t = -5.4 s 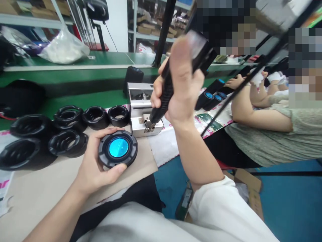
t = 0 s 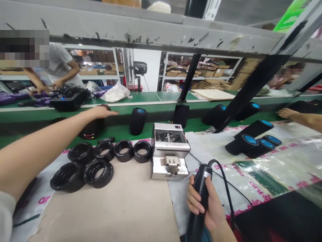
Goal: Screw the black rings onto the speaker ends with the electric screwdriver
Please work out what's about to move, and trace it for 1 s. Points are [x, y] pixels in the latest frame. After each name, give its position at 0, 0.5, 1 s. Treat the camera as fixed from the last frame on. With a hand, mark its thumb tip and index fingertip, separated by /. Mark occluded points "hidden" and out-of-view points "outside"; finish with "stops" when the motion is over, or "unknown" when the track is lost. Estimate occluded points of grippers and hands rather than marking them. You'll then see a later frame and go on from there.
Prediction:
black electric screwdriver: [199, 202] [199, 208] [145, 208]
black cylindrical speaker with blue end: [137, 121] [131, 112] outside
right hand: [204, 176]/[192, 185] [206, 178]/[193, 184] [116, 196]/[134, 179]

